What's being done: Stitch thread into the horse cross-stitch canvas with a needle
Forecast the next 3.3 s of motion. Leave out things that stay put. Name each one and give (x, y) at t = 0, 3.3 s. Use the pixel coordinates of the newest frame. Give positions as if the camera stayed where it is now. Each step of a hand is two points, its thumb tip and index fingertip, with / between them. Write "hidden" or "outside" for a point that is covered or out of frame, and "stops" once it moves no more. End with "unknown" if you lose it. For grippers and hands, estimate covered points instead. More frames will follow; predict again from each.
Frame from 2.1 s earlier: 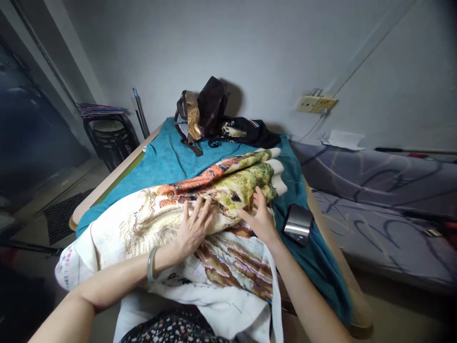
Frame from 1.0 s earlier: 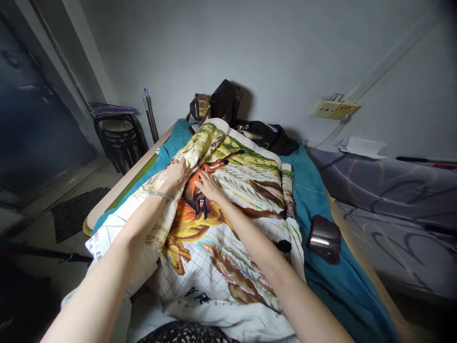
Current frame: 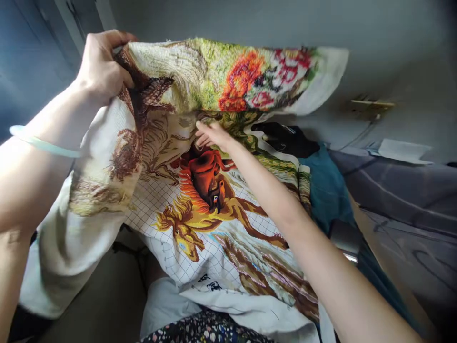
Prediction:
right hand: (198, 113)/(198, 126) (318, 44)/(329, 44)

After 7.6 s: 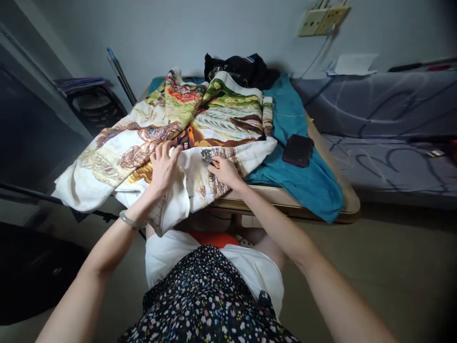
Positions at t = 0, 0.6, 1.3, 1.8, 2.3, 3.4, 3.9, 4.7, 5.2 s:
horse cross-stitch canvas: (187, 143) (185, 145) (184, 145) (185, 148) (188, 154) (186, 151) (192, 153) (191, 150) (189, 155)
orange thread snips: (211, 162) (205, 165) (213, 141) (221, 141) stops
pale embroidery thread: hidden hidden hidden hidden hidden hidden (303, 113) (248, 174) (254, 225)
left hand: (179, 164)/(183, 149) (189, 164)/(189, 166) (164, 152)/(167, 157) (195, 175)/(194, 156) (249, 271)/(270, 268) unknown
right hand: (207, 164)/(209, 160) (204, 168)/(209, 173) (207, 141)/(211, 148) (232, 161)/(231, 160) (278, 204)/(282, 186) (283, 186)/(281, 184) (331, 118)/(337, 114) (267, 172)/(264, 177) (299, 217)/(292, 219)

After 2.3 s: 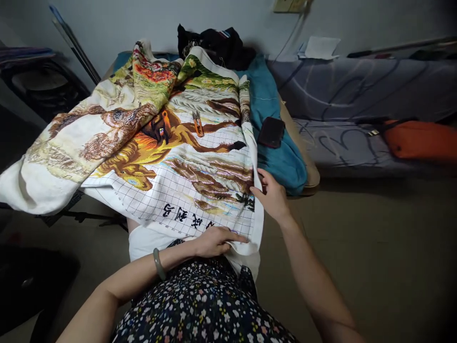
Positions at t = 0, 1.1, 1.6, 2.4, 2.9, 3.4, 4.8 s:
pale embroidery thread: hidden hidden (275, 95) (225, 158) (232, 207) (189, 230) (211, 214)
right hand: (254, 185)/(257, 168) (258, 167)/(257, 166) (299, 100)/(304, 96) (242, 154)/(241, 160) (271, 194)/(266, 197) (194, 245)/(189, 213) (214, 217)/(212, 194)

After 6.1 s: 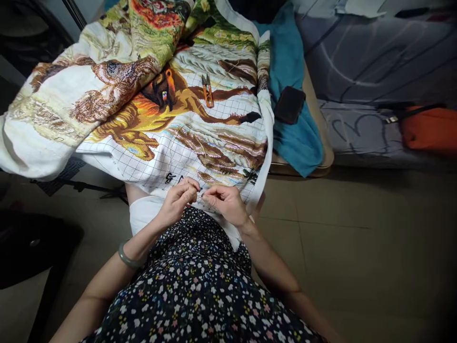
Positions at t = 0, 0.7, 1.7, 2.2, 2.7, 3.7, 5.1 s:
sewing needle: (198, 191) (201, 193) (205, 180) (205, 164) (201, 169) stops
pale embroidery thread: (202, 191) (204, 192) (209, 180) (209, 148) (207, 152) (206, 157) (205, 159)
left hand: (196, 189)/(194, 203) (202, 193)/(201, 196) (200, 174)/(204, 184) (206, 157)/(207, 168) (203, 160)/(203, 171) (202, 164)/(204, 174) (200, 164)/(202, 173)
right hand: (201, 197)/(203, 200) (204, 195)/(205, 197) (211, 182)/(208, 188) unknown

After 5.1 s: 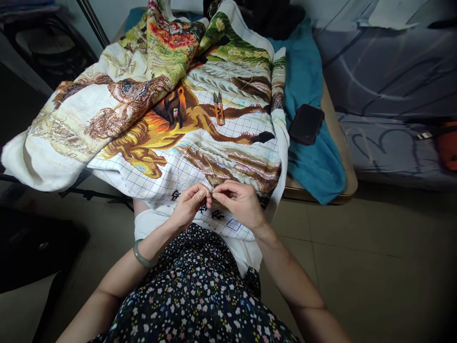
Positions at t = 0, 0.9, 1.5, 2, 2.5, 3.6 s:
left hand: (208, 189)/(209, 197) (208, 190)/(209, 197) (210, 190)/(212, 197) (210, 189)/(211, 198) (212, 189)/(212, 196) (203, 189)/(200, 194)
right hand: (214, 192)/(212, 195) (214, 192)/(211, 194) (218, 189)/(211, 196) (218, 190)/(209, 197) (218, 188)/(210, 195) (220, 184)/(212, 186)

